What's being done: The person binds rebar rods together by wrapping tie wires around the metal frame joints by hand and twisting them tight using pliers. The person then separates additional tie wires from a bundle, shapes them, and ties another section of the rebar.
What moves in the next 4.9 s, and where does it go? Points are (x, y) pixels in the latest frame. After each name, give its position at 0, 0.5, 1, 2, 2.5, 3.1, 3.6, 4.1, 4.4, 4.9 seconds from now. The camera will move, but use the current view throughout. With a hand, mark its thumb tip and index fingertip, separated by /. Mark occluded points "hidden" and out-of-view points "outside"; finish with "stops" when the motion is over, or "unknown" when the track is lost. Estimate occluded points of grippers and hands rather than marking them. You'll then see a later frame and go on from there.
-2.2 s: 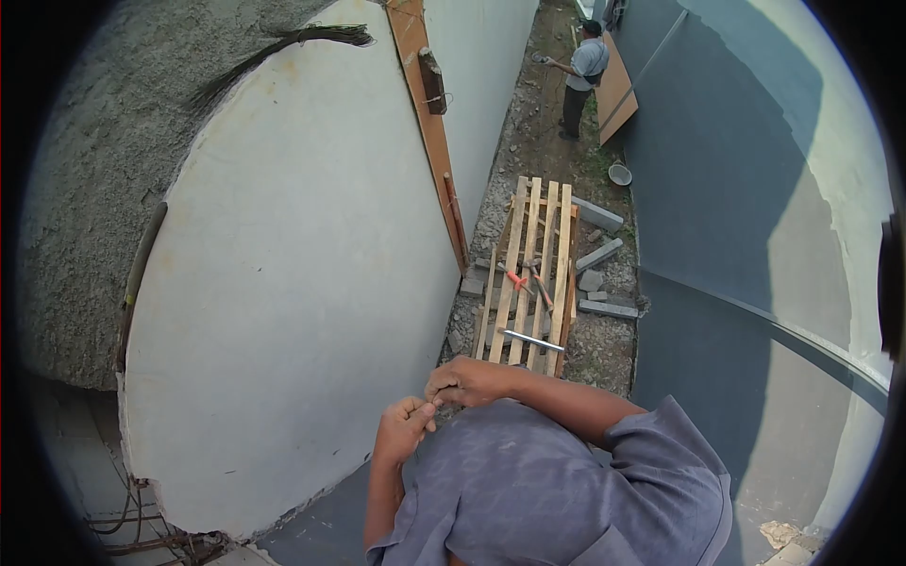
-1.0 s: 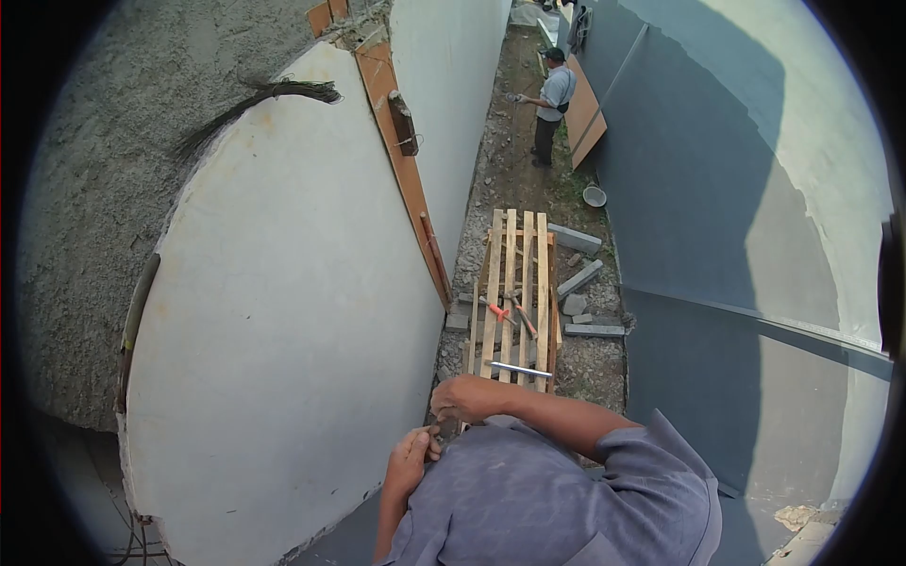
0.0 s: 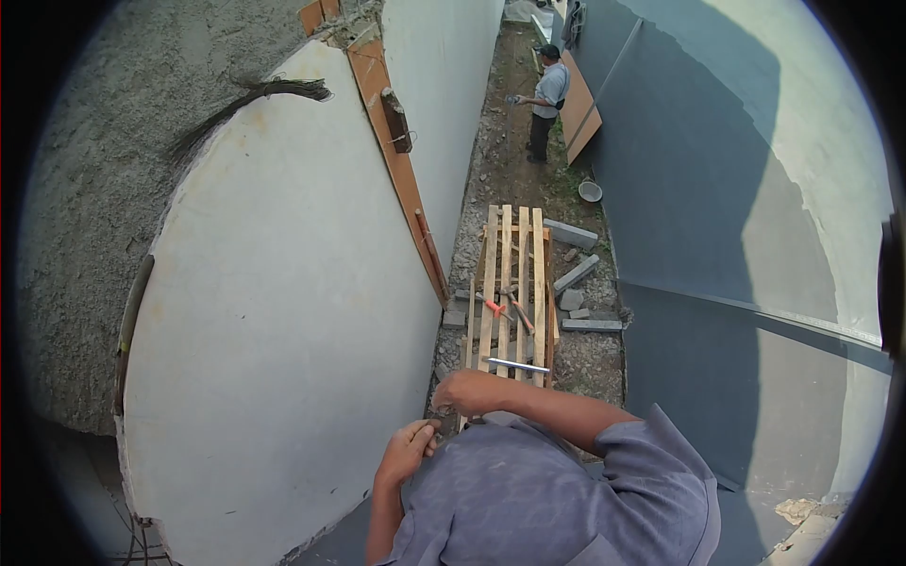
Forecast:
short piece of tie wire: (439, 419) (433, 425) (436, 420) (424, 417) (423, 423) (424, 428) (417, 424) (406, 420) (402, 432) (396, 442)
left hand: (430, 428)/(441, 429) (430, 432)/(437, 432) (429, 438)/(433, 427) (414, 446)/(415, 433) (419, 443)/(423, 434) (415, 436)/(423, 433) (405, 426)/(411, 424) (391, 424)/(397, 425) (389, 429)/(390, 425) (391, 447)/(400, 448)
right hand: (454, 408)/(447, 405) (446, 422)/(439, 418) (453, 405)/(450, 401) (450, 393)/(443, 389) (440, 410)/(434, 405) (439, 413)/(433, 409) (429, 426)/(431, 423) (427, 412)/(429, 412) (428, 436)/(432, 433) (401, 434)/(395, 435)

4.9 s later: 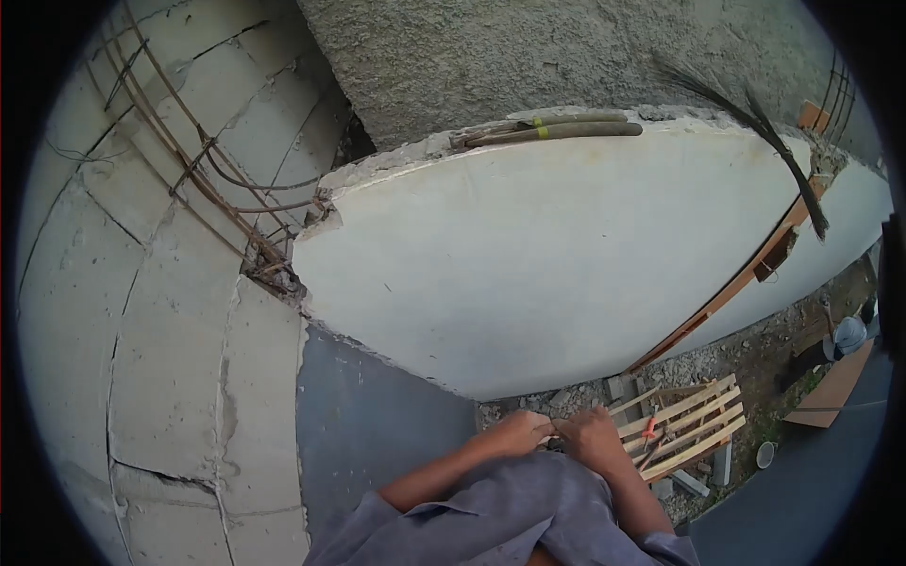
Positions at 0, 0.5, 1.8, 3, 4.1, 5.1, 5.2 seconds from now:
long-handled metal pliers: (545, 132) (545, 132) (545, 132) (545, 132) (545, 132) (361, 135) (331, 139)
short piece of tie wire: (553, 430) (525, 424) (256, 174) (250, 185) (248, 183) (254, 180) (256, 179)
left hand: (549, 428)/(545, 433) (516, 424)/(517, 425) (236, 189)/(246, 180) (241, 179)/(255, 181) (237, 179)/(256, 175) (241, 183)/(253, 176) (245, 183)/(255, 177)
right hand: (566, 434)/(562, 427) (534, 427)/(524, 421) (266, 167)/(265, 164) (248, 188)/(254, 182) (246, 183)/(256, 190) (349, 166)/(357, 155) (319, 155)/(312, 143)

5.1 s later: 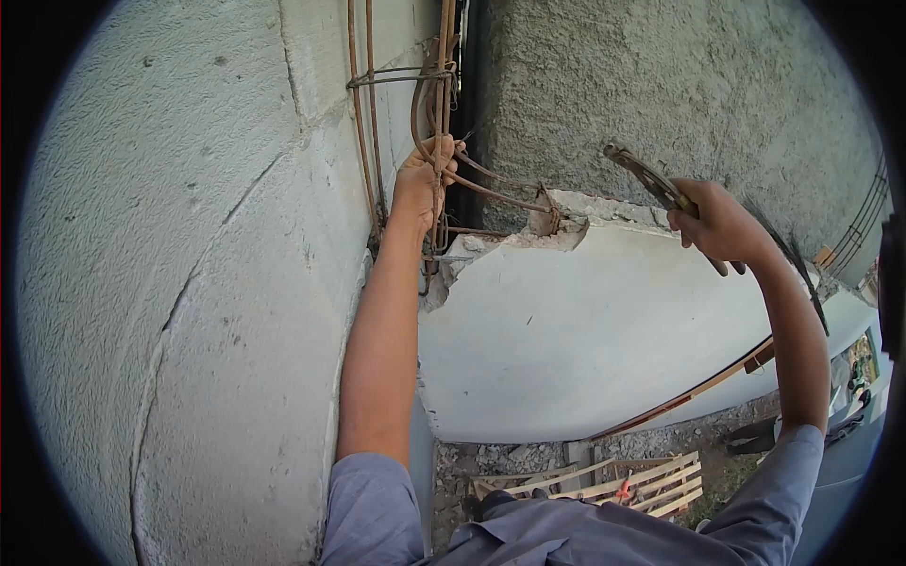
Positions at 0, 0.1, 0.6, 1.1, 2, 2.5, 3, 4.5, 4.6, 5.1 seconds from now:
long-handled metal pliers: (668, 194) (629, 173) (531, 155) (522, 143) (531, 138) (532, 136) (529, 118) (536, 137) (537, 137) (539, 129)
left hand: (448, 138)/(454, 139) (448, 140)/(452, 140) (448, 143)/(451, 140) (440, 141)/(449, 141) (440, 140)/(446, 143) (438, 140)/(449, 143) (438, 142)/(445, 145) (414, 156)/(429, 158) (437, 189)/(452, 186) (504, 101)/(530, 109)
right hand: (676, 219)/(677, 212) (644, 188)/(622, 167) (564, 181)/(515, 139) (563, 167)/(505, 135) (551, 158)/(531, 118) (541, 155)/(577, 159) (551, 127)/(525, 84) (570, 172)/(582, 164) (571, 169)/(582, 162) (596, 136)/(558, 97)

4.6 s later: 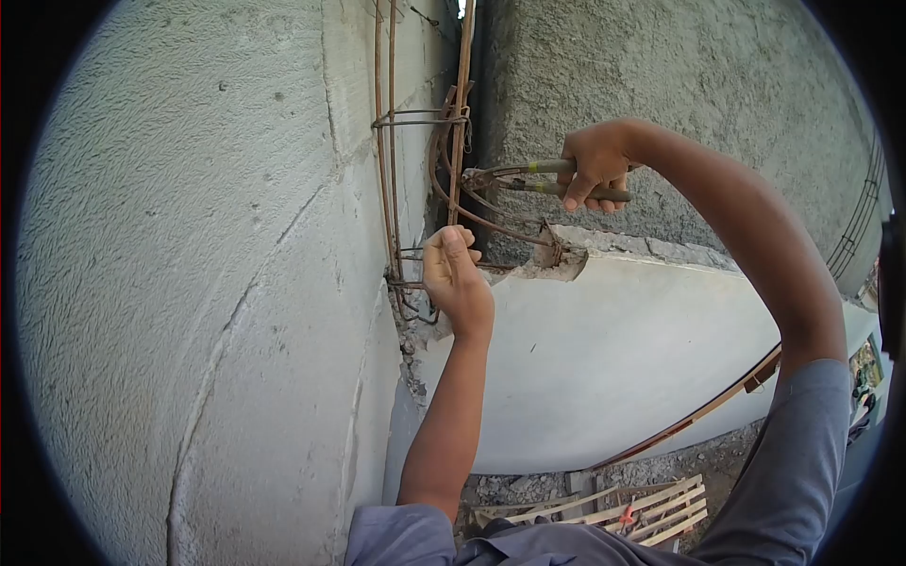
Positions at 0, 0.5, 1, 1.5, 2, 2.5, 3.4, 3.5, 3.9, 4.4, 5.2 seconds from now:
left hand: (453, 224)/(465, 221) (512, 144)/(535, 151) (495, 140)/(536, 147) (497, 132)/(536, 135) (518, 139)/(536, 149) (496, 149)/(533, 157) (492, 137)/(530, 144) (496, 142)/(534, 152) (496, 134)/(534, 147) (497, 149)/(539, 151) (500, 141)/(544, 147)
right hand: (571, 206)/(581, 199) (594, 175)/(560, 142) (606, 181)/(590, 180) (594, 144)/(546, 128) (598, 199)/(579, 174) (604, 209)/(593, 205) (589, 170)/(572, 144) (590, 188)/(579, 164) (593, 189)/(589, 161) (589, 199)/(590, 177) (583, 178)/(580, 159)

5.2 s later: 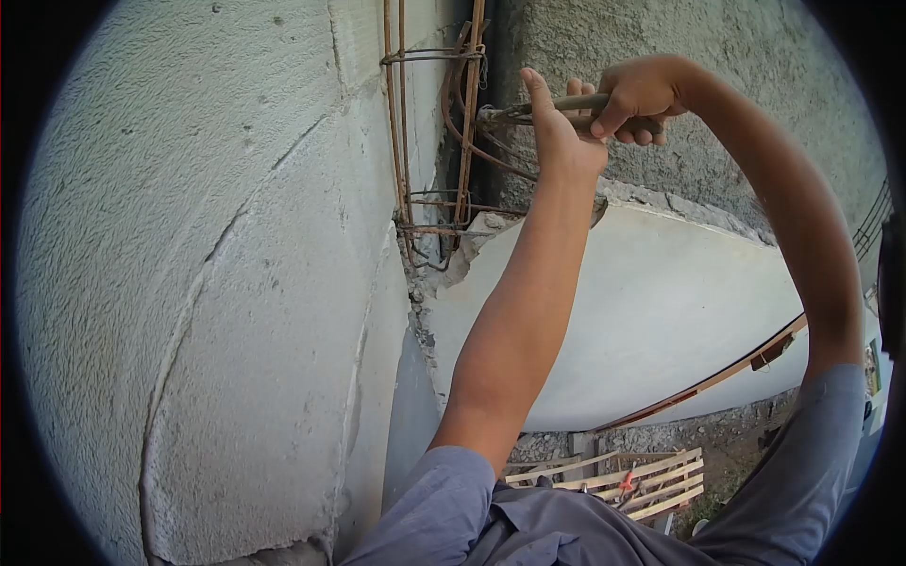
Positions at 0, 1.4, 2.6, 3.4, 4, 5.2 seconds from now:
long-handled metal pliers: (563, 110) (569, 139) (577, 130) (647, 372) (659, 398) (753, 229)
short piece of tie wire: (478, 117) (480, 124) (492, 108) (610, 357) (632, 379) (577, 415)
left hand: (517, 80)/(564, 89) (542, 102)/(568, 115) (554, 105)/(581, 108) (624, 371)/(616, 375) (634, 387)/(635, 377) (571, 409)/(571, 412)
right hand: (605, 122)/(601, 103) (629, 200)/(624, 162) (625, 158)/(628, 152) (675, 390)/(670, 355) (680, 414)/(679, 382) (759, 242)/(761, 213)

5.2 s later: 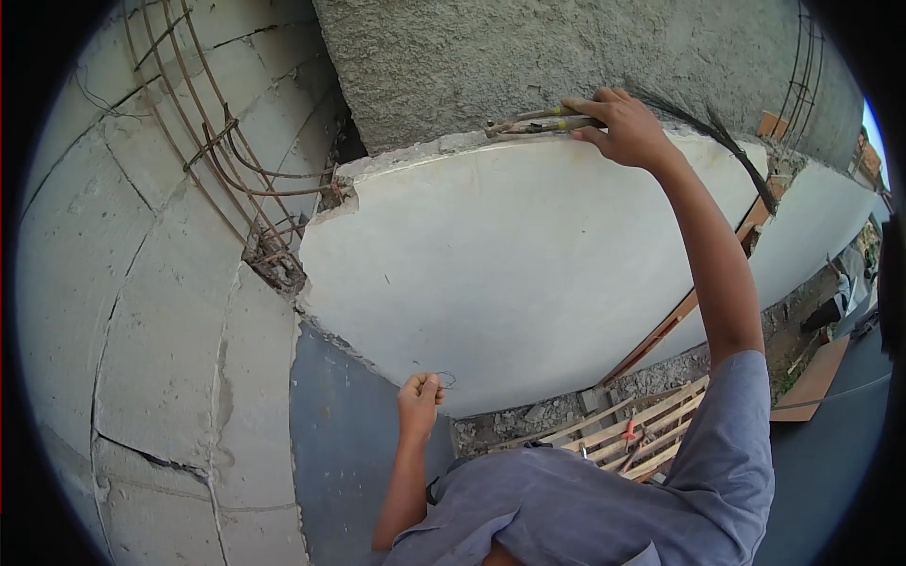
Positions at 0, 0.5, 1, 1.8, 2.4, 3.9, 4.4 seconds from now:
short piece of tie wire: (443, 381) (412, 353) (463, 340) (479, 379) (473, 406) (280, 261) hidden
left hand: (433, 375)/(438, 379) (395, 352)/(404, 354) (453, 336)/(455, 339) (474, 385)/(480, 387) (468, 412)/(465, 413) (275, 267)/(289, 266) (313, 261)/(297, 257)
right hand: (579, 132)/(570, 98) (570, 131)/(571, 113) (472, 345)/(472, 328) (489, 374)/(485, 374) (481, 407)/(485, 409) (295, 234)/(297, 235) (346, 147)/(357, 137)

